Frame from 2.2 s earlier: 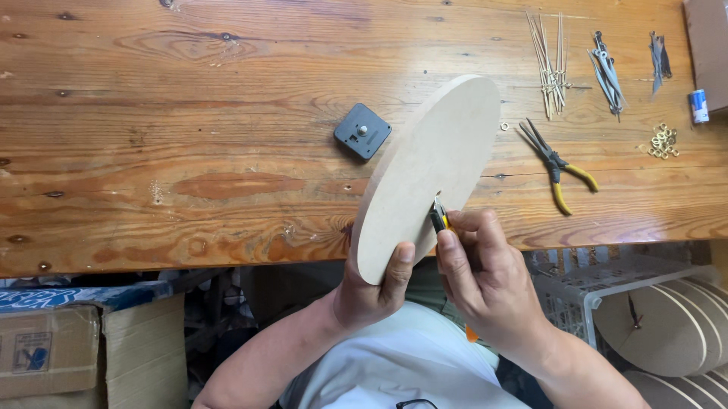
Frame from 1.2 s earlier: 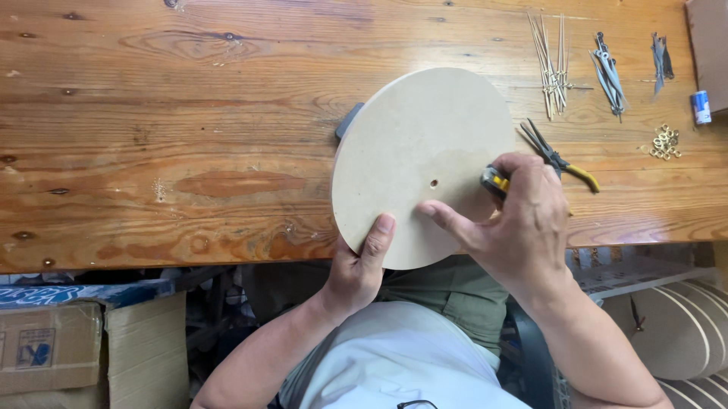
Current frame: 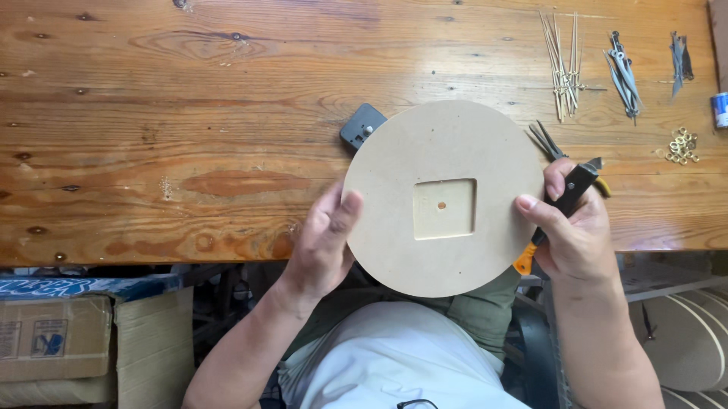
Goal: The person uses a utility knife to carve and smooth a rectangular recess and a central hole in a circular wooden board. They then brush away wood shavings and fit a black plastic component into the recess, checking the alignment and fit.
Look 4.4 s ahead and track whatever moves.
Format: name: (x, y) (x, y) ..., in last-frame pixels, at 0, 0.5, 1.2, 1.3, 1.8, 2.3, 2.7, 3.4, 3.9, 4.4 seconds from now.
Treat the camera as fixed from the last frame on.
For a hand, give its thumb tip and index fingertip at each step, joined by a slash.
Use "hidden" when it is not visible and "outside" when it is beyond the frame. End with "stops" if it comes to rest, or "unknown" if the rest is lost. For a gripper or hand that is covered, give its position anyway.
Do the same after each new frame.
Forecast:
round wooden board: (444, 200) (436, 198) (435, 206) (435, 210) (437, 213) (434, 212) (430, 214) (432, 214) (430, 211) (434, 220)
black and yellow utility knife: (560, 211) (540, 198) (527, 178) (538, 180) (470, 198) (469, 200) (451, 199) (439, 223) (433, 229) (474, 230)
left hand: (361, 203)/(385, 175) (392, 207)/(395, 183) (393, 208)/(400, 186) (388, 207)/(398, 185) (387, 204)/(402, 185) (393, 208)/(403, 194) (391, 207)/(402, 193) (390, 206)/(400, 193) (387, 202)/(398, 189) (394, 207)/(403, 196)
right hand: (526, 206)/(559, 204) (464, 216)/(536, 190) (453, 197)/(523, 176) (467, 197)/(532, 177) (477, 215)/(471, 186) (452, 206)/(449, 193) (469, 215)/(435, 197) (465, 243)/(433, 218) (457, 249)/(430, 224) (463, 252)/(433, 224)

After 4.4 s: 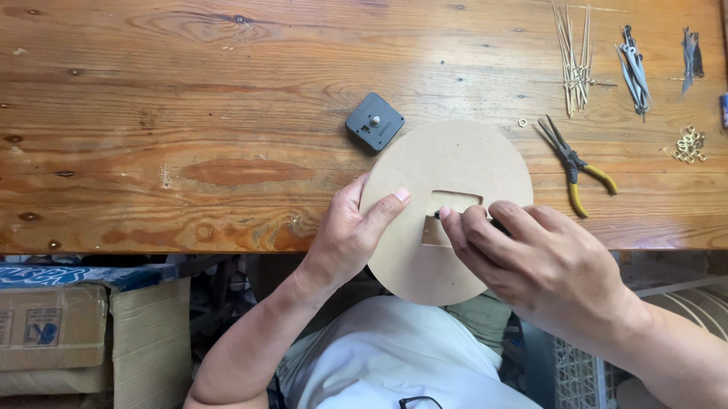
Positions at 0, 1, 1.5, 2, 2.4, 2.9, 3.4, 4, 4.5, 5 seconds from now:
round wooden board: (446, 212) (437, 196) (441, 212) (427, 159) (410, 157) (430, 158) (464, 159) (484, 168) stops
black and yellow utility knife: (489, 224) (553, 206) (563, 196) (527, 224) (500, 243) (513, 186) (511, 170) (524, 193) (508, 180) (499, 188)
left hand: (406, 198)/(413, 188) (385, 193)/(396, 178) (386, 189)/(408, 180) (408, 220)/(410, 170) (446, 239)/(430, 206) (412, 232)/(412, 220) (430, 242)/(445, 169) (442, 256)/(453, 178) stops
right hand: (476, 246)/(446, 217) (530, 212)/(539, 182) (529, 191)/(530, 195) (512, 194)/(503, 206) (483, 212)/(473, 228) (511, 195)/(508, 175) (500, 165)/(497, 164) (505, 186)/(510, 186) (513, 182)/(517, 178) (506, 193)/(510, 188)

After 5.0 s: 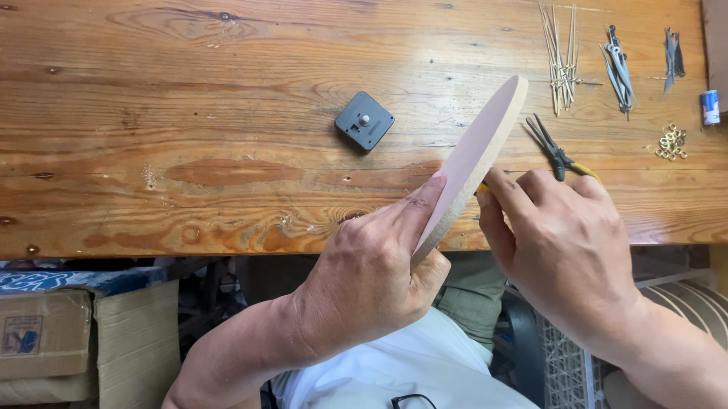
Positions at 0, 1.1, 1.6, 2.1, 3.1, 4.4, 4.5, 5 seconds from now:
round wooden board: (470, 167) (470, 173) (471, 176) (469, 177) stops
black and yellow utility knife: (483, 187) (507, 207) (500, 226) (481, 200) (462, 222) (508, 216) (508, 215) (520, 202)
left hand: (426, 256)/(440, 180) (426, 262)/(438, 187) (424, 264)/(438, 186) (422, 264)/(439, 187) (417, 263)/(438, 188) stops
right hand: (491, 193)/(494, 187) (486, 205)/(492, 212) (478, 220)/(475, 201) (486, 211)/(490, 204) (470, 236)/(466, 209) (479, 229)/(463, 218) (482, 228)/(464, 216) (491, 214)/(477, 200)

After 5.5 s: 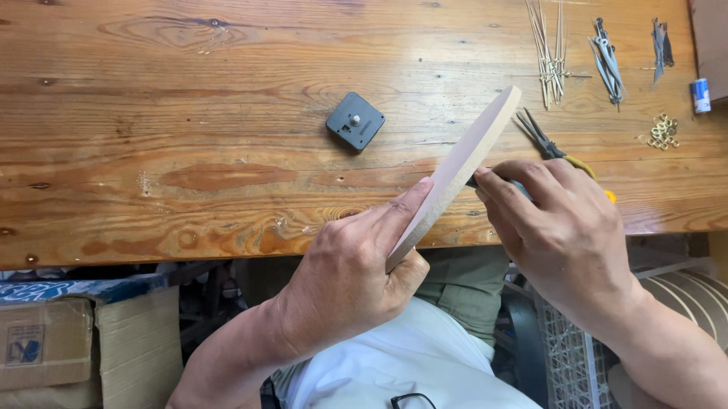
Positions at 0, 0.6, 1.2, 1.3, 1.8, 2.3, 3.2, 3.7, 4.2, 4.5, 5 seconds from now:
round wooden board: (454, 176) (456, 176) (453, 177) (451, 175) (412, 168) (374, 148) (324, 110) (289, 49) outside outside outside
black and yellow utility knife: (518, 190) (482, 185) (456, 213) (452, 214) (517, 185) outside hidden hidden hidden hidden hidden
left hand: (407, 259)/(426, 184) (409, 261)/(428, 186) (407, 261)/(426, 185) (406, 261)/(425, 185) (384, 242)/(389, 220) (353, 215)/(350, 177) (276, 141)/(277, 116) (221, 53)/(241, 42) outside outside outside
right hand: (489, 194)/(482, 178) (482, 198)/(488, 184) (461, 227)/(466, 211) (456, 231)/(461, 212) (505, 205)/(514, 178) outside unknown

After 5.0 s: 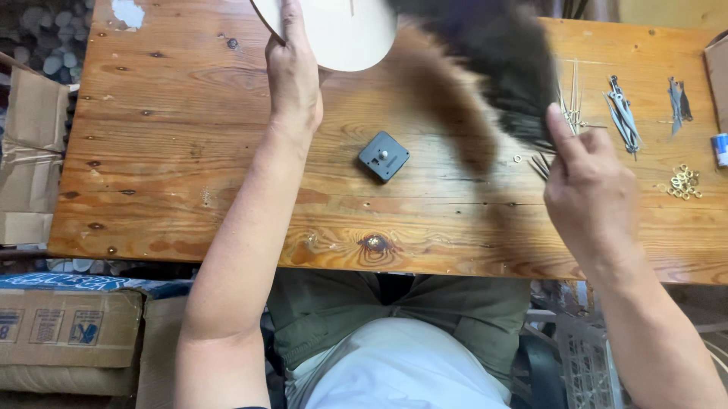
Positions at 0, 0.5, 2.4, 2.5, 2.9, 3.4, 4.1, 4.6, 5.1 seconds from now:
round wooden board: (330, 14) (266, 17) (335, 83) (329, 85) (279, 92) (301, 114) (281, 125) (318, 135) (356, 152)
black plastic clock movement: (383, 157) (383, 157) (383, 157) (383, 157) (383, 157) (383, 157) (383, 157) (403, 155) (376, 167)
dark feather duster: (483, 51) (438, 81) hidden hidden hidden hidden hidden hidden hidden
left hand: (290, 8)/(316, 17) (297, 20)/(298, 8) (316, 149)/(318, 119) (310, 150)/(307, 121) (260, 143)/(259, 129) (271, 150)/(272, 147) (236, 156)/(245, 154) (286, 165)/(296, 167) (335, 181)/(345, 203)
right hand: (559, 168)/(548, 122) (577, 185)/(561, 145) unknown

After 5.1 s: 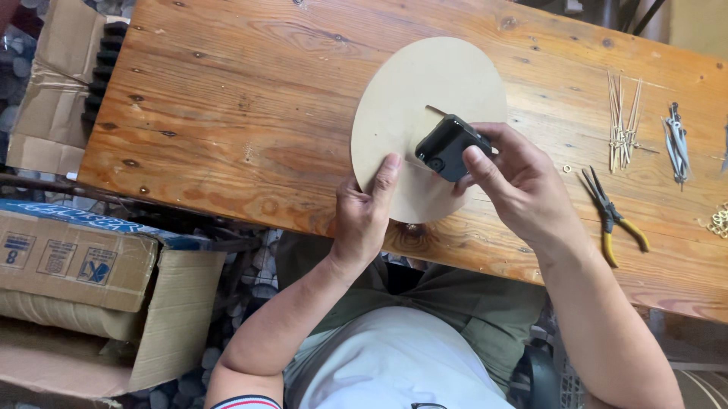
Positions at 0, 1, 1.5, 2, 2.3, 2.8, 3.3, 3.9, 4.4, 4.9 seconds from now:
round wooden board: (429, 130) (438, 138) (437, 140) (438, 147) (442, 149) (443, 151) (445, 152) (442, 156) (442, 160) (451, 174)
black plastic clock movement: (453, 148) (448, 153) (441, 174) (436, 173) (463, 153) (458, 154) (456, 162) (459, 165) (448, 166) (458, 169)
left hand: (401, 156)/(404, 181) (416, 173)/(416, 176) (417, 181)/(418, 168) (414, 180)/(413, 156) (415, 187)/(416, 166) (419, 201)/(425, 188) (419, 201)/(426, 183) (421, 208)/(429, 188) (410, 195)/(427, 176) (398, 179)/(417, 175)
right hand: (470, 156)/(458, 136) (470, 158)/(466, 129) (454, 183)/(461, 145) (443, 207)/(446, 165) (467, 188)/(495, 137) (469, 188)/(490, 145) (458, 200)/(489, 150) (463, 204)/(488, 154) (475, 195)/(482, 151) (490, 189)/(489, 160)

